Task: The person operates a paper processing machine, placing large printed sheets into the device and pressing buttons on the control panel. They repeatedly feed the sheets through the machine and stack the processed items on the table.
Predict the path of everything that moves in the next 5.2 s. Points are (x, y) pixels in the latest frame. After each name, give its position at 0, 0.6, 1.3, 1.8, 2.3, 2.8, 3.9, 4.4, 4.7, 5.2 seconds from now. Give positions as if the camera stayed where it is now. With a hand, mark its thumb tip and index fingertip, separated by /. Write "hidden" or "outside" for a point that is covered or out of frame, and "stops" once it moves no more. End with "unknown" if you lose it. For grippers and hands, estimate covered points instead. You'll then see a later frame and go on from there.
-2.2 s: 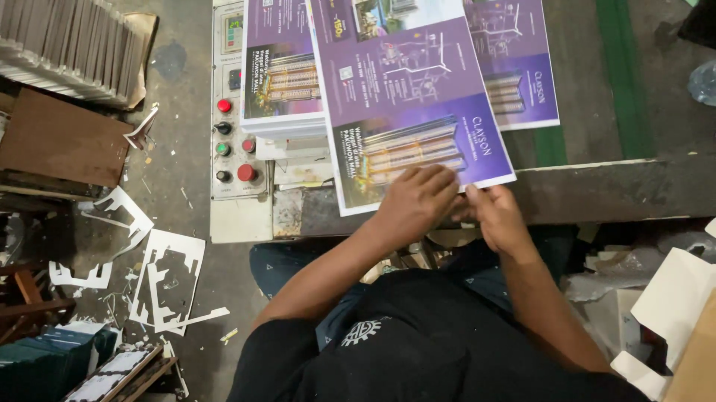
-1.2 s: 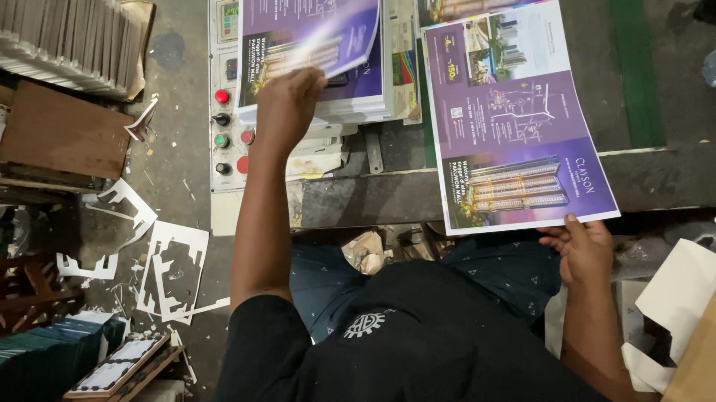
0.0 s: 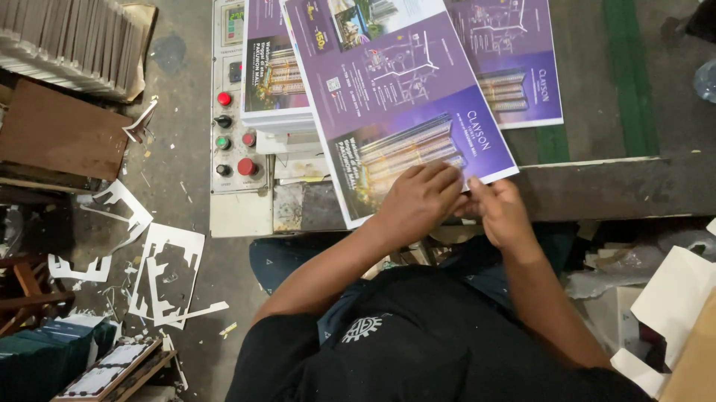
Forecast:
purple printed brochure sheet: (392, 78) (500, 115) (501, 106) (504, 52) (504, 52) hidden hidden hidden hidden hidden
purple printed brochure sheet: (268, 39) (268, 39) (327, 42) (336, 52) (406, 83) (508, 114) (501, 75) (525, 35) stops
purple printed brochure sheet: hidden hidden hidden (265, 51) (265, 51) (265, 51) (337, 51) (405, 84) (446, 101) (519, 125)
purple printed brochure sheet: hidden hidden hidden hidden hidden hidden (267, 49) (267, 49) (267, 49) (324, 34)
left hand: (463, 198)/(456, 180) (350, 116)/(339, 91) (347, 105)/(346, 103) (370, 138)/(366, 131) (458, 195)/(455, 178) (356, 122)/(345, 95) (369, 130)/(364, 123) (465, 199)/(460, 184) (406, 137)/(404, 127) (353, 112)/(346, 96)
right hand: (475, 183)/(465, 179) (576, 211)/(571, 203) (562, 215)/(559, 210) (550, 181)/(558, 165) (488, 183)/(480, 177) (576, 213)/(571, 206) (559, 168)/(554, 164) (482, 196)/(470, 185) (535, 186)/(525, 179) (592, 222)/(587, 216)

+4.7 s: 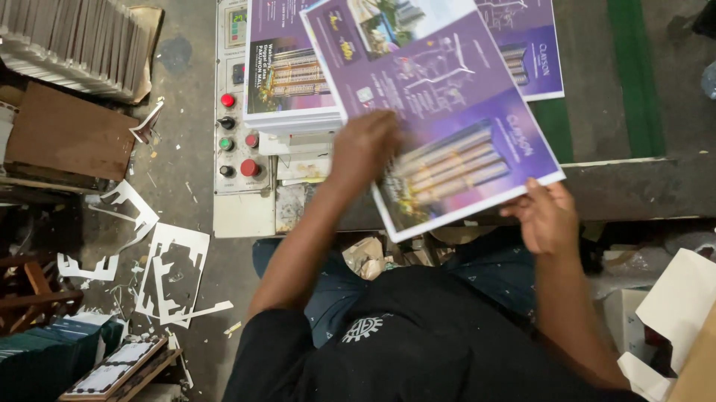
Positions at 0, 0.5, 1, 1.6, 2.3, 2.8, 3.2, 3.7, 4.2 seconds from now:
purple printed brochure sheet: (427, 95) (506, 118) (493, 105) outside outside outside outside hidden hidden
purple printed brochure sheet: (277, 39) (314, 33) (315, 39) (357, 65) (439, 99) (479, 122) (466, 99) (419, 63) (419, 63)
purple printed brochure sheet: hidden hidden hidden (249, 27) (249, 27) (267, 4) (293, 30) (277, 59) (360, 87)
left hand: (401, 134)/(399, 124) (347, 110)/(340, 94) (329, 92)/(332, 96) (411, 162)/(405, 153) (350, 115)/(331, 87) (329, 97)/(326, 82) (339, 115)/(337, 108) (364, 142)/(360, 133) (439, 184)/(435, 163)
right hand: (530, 180)/(520, 173) (589, 215)/(583, 210) (568, 211)/(563, 205) (540, 188)/(540, 174) (559, 189)/(552, 179) (587, 218)/(583, 211) (568, 207)/(563, 201) (561, 183)/(558, 170) (486, 167)/(477, 156)

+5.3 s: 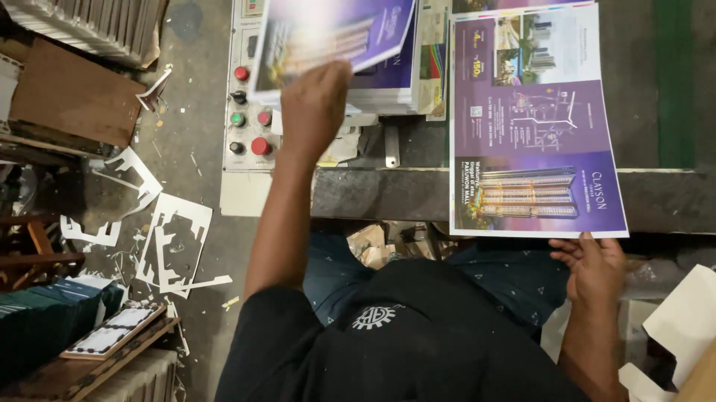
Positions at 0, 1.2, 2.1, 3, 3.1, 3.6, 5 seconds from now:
purple printed brochure sheet: (531, 121) outside outside hidden hidden hidden hidden
purple printed brochure sheet: (336, 22) (403, 66) (515, 143) (534, 42) (534, 28) (534, 28) hidden
purple printed brochure sheet: hidden (262, 4) outside (357, 35) (357, 26) (375, 46) (535, 57)
purple printed brochure sheet: hidden hidden hidden (267, 44) (267, 44) (267, 44) (336, 22)
left hand: (344, 75)/(346, 69) (433, 169)/(433, 148) (372, 76)/(363, 66) (387, 126)/(384, 117) (388, 129)/(384, 119) (453, 167)/(451, 150) (358, 60)/(355, 52)
right hand: (585, 232)/(579, 225) (501, 169)/(490, 160) (578, 208)/(575, 196) (582, 142)/(576, 138) (582, 150)/(584, 139) (494, 148)/(485, 138) (588, 163)/(585, 152)

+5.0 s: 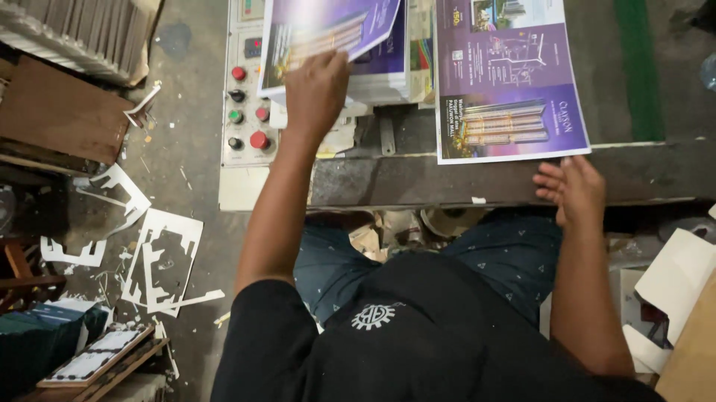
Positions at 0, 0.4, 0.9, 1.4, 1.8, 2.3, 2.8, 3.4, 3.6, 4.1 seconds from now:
purple printed brochure sheet: (506, 61) (546, 12) (546, 12) (546, 12) hidden hidden hidden hidden hidden hidden
purple printed brochure sheet: (330, 20) (419, 55) (488, 90) (518, 97) (508, 97) (504, 56) (504, 56) (504, 56) (504, 56) hidden
purple printed brochure sheet: hidden outside outside outside (354, 20) hidden (374, 127) (525, 106) (523, 110) (518, 89)
purple printed brochure sheet: hidden hidden hidden hidden hidden (232, 0) (232, 0) (232, 0) outside outside
left hand: (347, 69)/(345, 62) (449, 172)/(444, 158) (369, 88)/(360, 69) (353, 59)/(345, 60) (363, 84)/(356, 90) (405, 164)/(404, 148) (451, 220)/(453, 200) (389, 96)/(355, 58) (374, 89)/(360, 65) (368, 75)/(366, 72)
right hand: (563, 162)/(559, 153) (472, 180)/(466, 166) (548, 194)/(547, 185) (568, 209)/(563, 203) (555, 185)/(550, 179) (503, 192)/(501, 175) (479, 189)/(472, 186) (582, 207)/(581, 198) (581, 204)/(581, 194) (565, 188)/(561, 184)

